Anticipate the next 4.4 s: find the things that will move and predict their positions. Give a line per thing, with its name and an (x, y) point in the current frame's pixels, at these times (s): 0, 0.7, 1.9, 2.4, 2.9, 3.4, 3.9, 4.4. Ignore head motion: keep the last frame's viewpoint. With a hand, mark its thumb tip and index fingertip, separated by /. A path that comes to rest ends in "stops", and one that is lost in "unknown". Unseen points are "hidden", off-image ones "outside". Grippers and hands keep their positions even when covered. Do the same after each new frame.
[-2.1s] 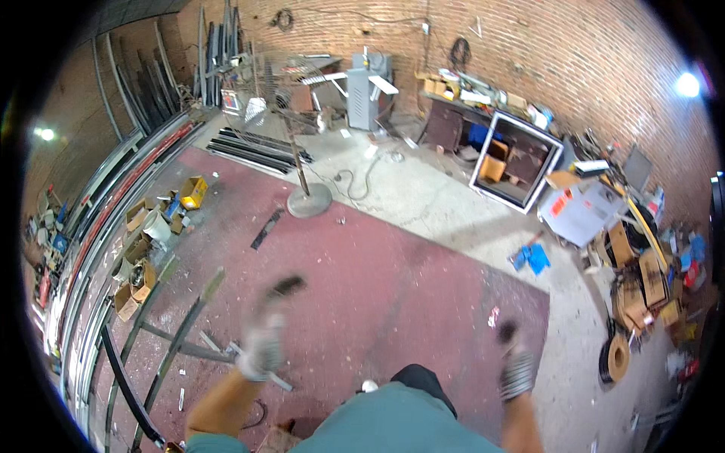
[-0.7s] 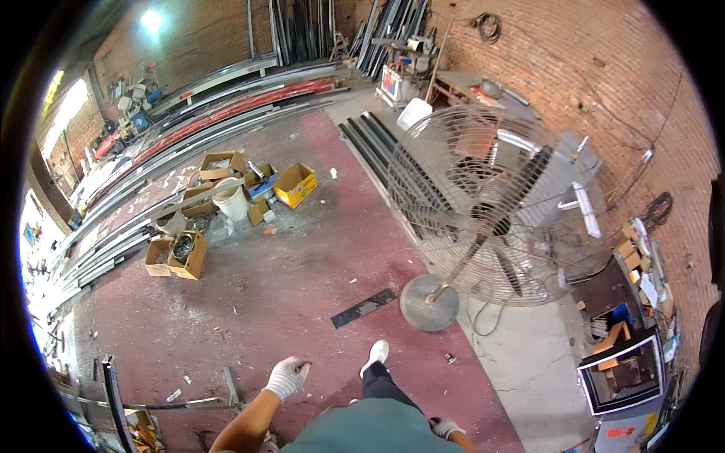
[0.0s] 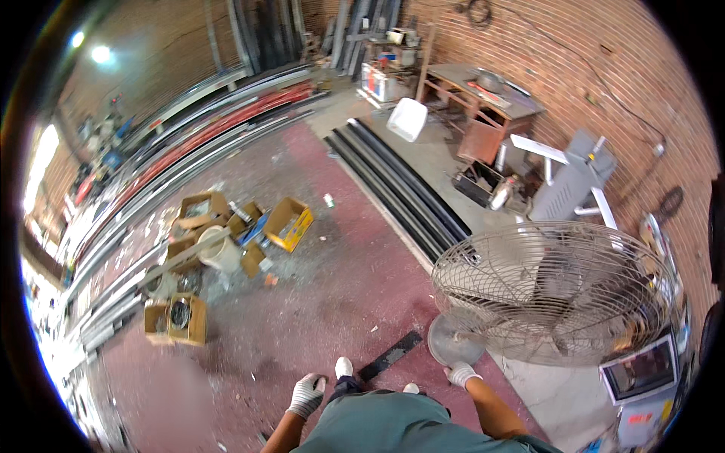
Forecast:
large pedestal fan: (555, 297) (555, 297) hidden hidden (573, 385) (568, 368) (534, 369) (537, 375)
left hand: (323, 379)/(325, 379) (413, 250)/(414, 253) unknown
right hand: (443, 370)/(446, 367) (429, 382)/(428, 378) (306, 367)/(304, 373) (299, 368)/(300, 371) (299, 363)/(300, 365) (311, 390)/(312, 392) (310, 398)/(311, 399) (320, 399)/(319, 403)

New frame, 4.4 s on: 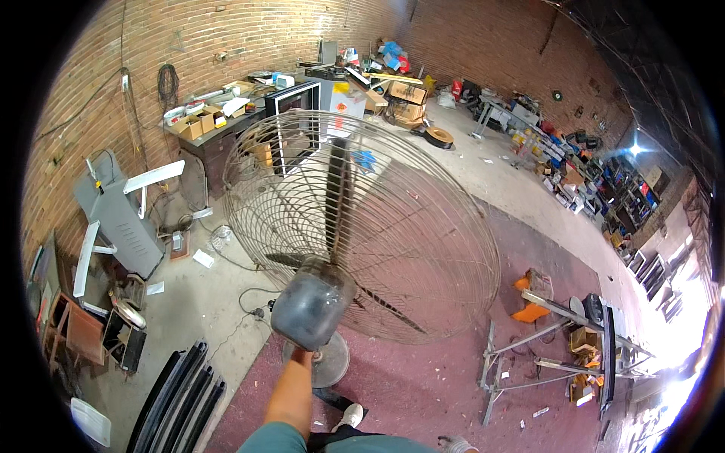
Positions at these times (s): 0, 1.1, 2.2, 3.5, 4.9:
large pedestal fan: (324, 283) (333, 303) (342, 310) (342, 310) (317, 309)
left hand: (313, 307)/(304, 301) (336, 337)/(325, 329) (339, 397)/(336, 387) (227, 442)/(222, 443) (333, 376)/(273, 356)
right hand: (439, 442)/(439, 438) (441, 434)/(440, 430) (417, 450)/(417, 446) (366, 442)/(369, 438) outside

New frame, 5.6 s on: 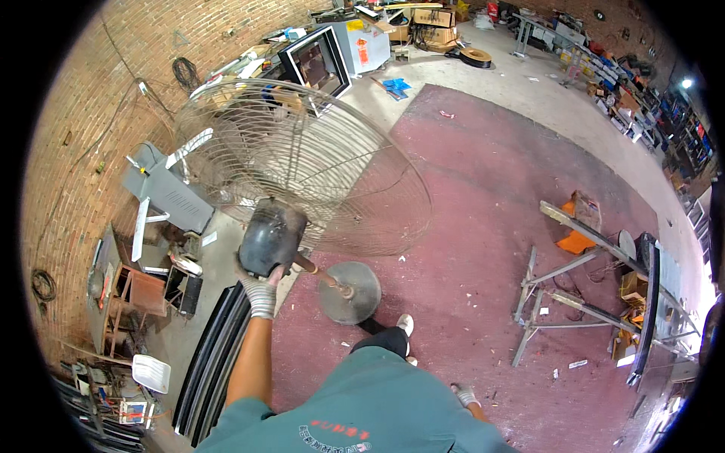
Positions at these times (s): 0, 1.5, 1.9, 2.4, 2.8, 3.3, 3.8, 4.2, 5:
large pedestal fan: (280, 217) (253, 278) (253, 278) (253, 278) hidden hidden hidden hidden hidden
left hand: (282, 268)/(238, 253) (425, 293)/(421, 299) (433, 273)/(431, 283) (424, 173)/(422, 182) (416, 85)/(413, 92) (408, 23)/(408, 26) (406, 25)/(404, 29) (399, 14)/(398, 15) (376, 5)/(373, 3)
right hand: (451, 385)/(451, 384) (478, 184)/(474, 184) (511, 186)/(512, 192) (490, 147)/(489, 151) (481, 101)/(482, 105) (470, 81)/(472, 86) (462, 64)/(467, 69) (448, 45)/(452, 49) (409, 14)/(408, 14)

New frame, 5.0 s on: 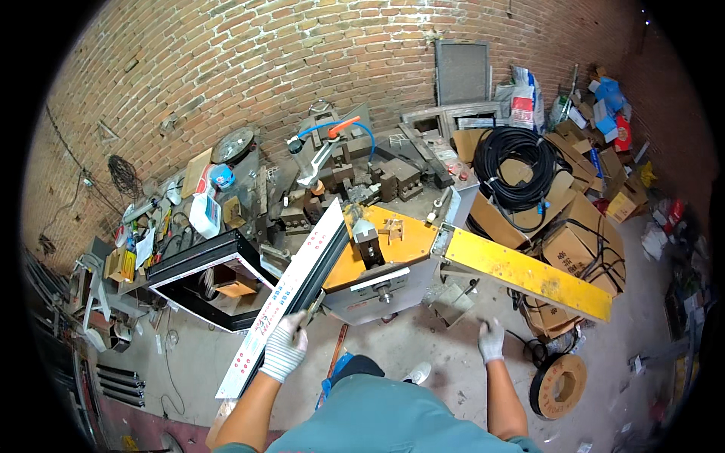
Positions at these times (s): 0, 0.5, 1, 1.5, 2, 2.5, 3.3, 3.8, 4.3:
black aluminium profile with white film: (289, 299) (289, 299) (289, 299) (301, 280) (273, 330) (267, 346) stops
silver swing clamp arm with orange lever: (317, 161) (317, 158) (303, 154) stops
left hand: (301, 332)/(301, 315) (305, 184)/(281, 164) (285, 167)/(276, 156) (313, 283)/(289, 261) (296, 327)/(264, 305) (289, 343)/(255, 322) (294, 336)/(259, 318) (292, 340)/(257, 322) (288, 340)/(253, 325)
right hand: (485, 325)/(481, 321) (486, 281)/(480, 275) (500, 240)/(498, 234) (464, 187)/(462, 181) (456, 182)/(455, 174) (473, 211)/(477, 204) (482, 240)/(487, 245) (477, 240)/(485, 253) (469, 238)/(480, 251)

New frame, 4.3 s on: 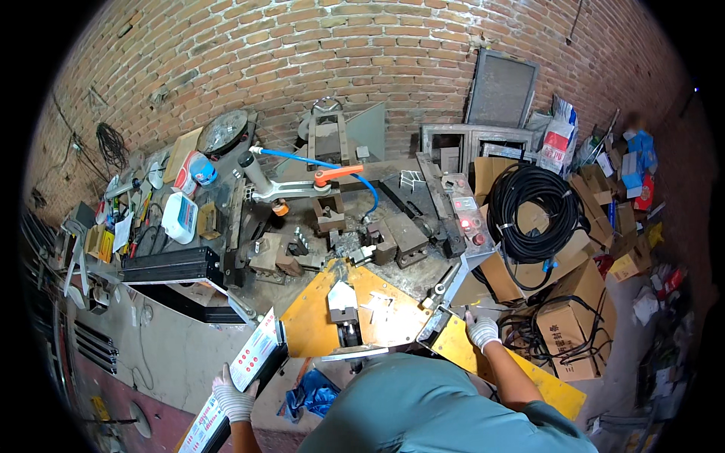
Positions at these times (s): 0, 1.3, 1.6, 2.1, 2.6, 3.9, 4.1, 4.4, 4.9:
black aluminium profile with white film: (236, 388) (236, 388) (236, 388) (231, 389) (230, 396) (236, 391) (243, 390) (243, 386) (246, 362)
left hand: (256, 386)/(221, 366) (255, 387)/(223, 367) (255, 386)/(222, 366) (257, 386)/(225, 368) (258, 384)/(229, 364) (242, 367)/(237, 364) (240, 368)/(234, 365) (241, 365)/(233, 361) (297, 336)/(288, 320)
right hand: (468, 312)/(476, 322) (467, 312)/(471, 315) (466, 313)/(473, 314) (469, 311)/(472, 312) (472, 308)/(474, 310) (486, 269)/(493, 251) (478, 265)/(486, 247) (477, 261)/(482, 238) (470, 270)/(476, 251)

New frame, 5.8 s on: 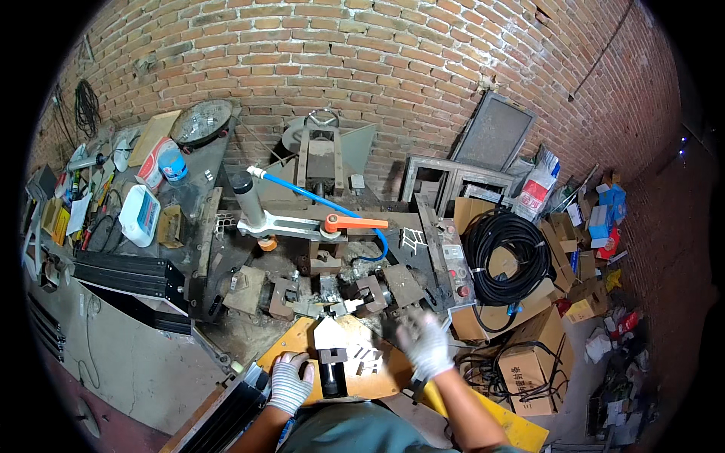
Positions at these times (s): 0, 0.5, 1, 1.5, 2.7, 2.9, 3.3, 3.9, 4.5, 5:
silver aluminium corner connectors: (412, 239) (415, 240) (447, 275) (460, 346) (425, 365) (411, 366) (422, 356) (426, 361) (409, 380) (409, 394)
silver aluminium corner connectors: (367, 359) (367, 359) (367, 359) (374, 354) (386, 367) (376, 366) (355, 340) (369, 356) (389, 376) (389, 396)
left hand: (312, 366)/(305, 357) (317, 366)/(310, 358) (318, 369)/(315, 359) (370, 367)/(368, 333) (380, 373)/(374, 354) (365, 356)/(364, 354) (373, 373)/(375, 354) (364, 346)/(363, 326) (395, 391)/(388, 368) (398, 416)/(391, 373)
right hand: (400, 327)/(407, 311) (424, 249)/(430, 244) (452, 286)/(450, 285) (465, 363)/(448, 354) (430, 383)/(435, 376) (420, 380)/(429, 375) (426, 366)/(428, 365) (427, 377)/(428, 374) (415, 395)/(421, 387) (399, 407)/(411, 369)

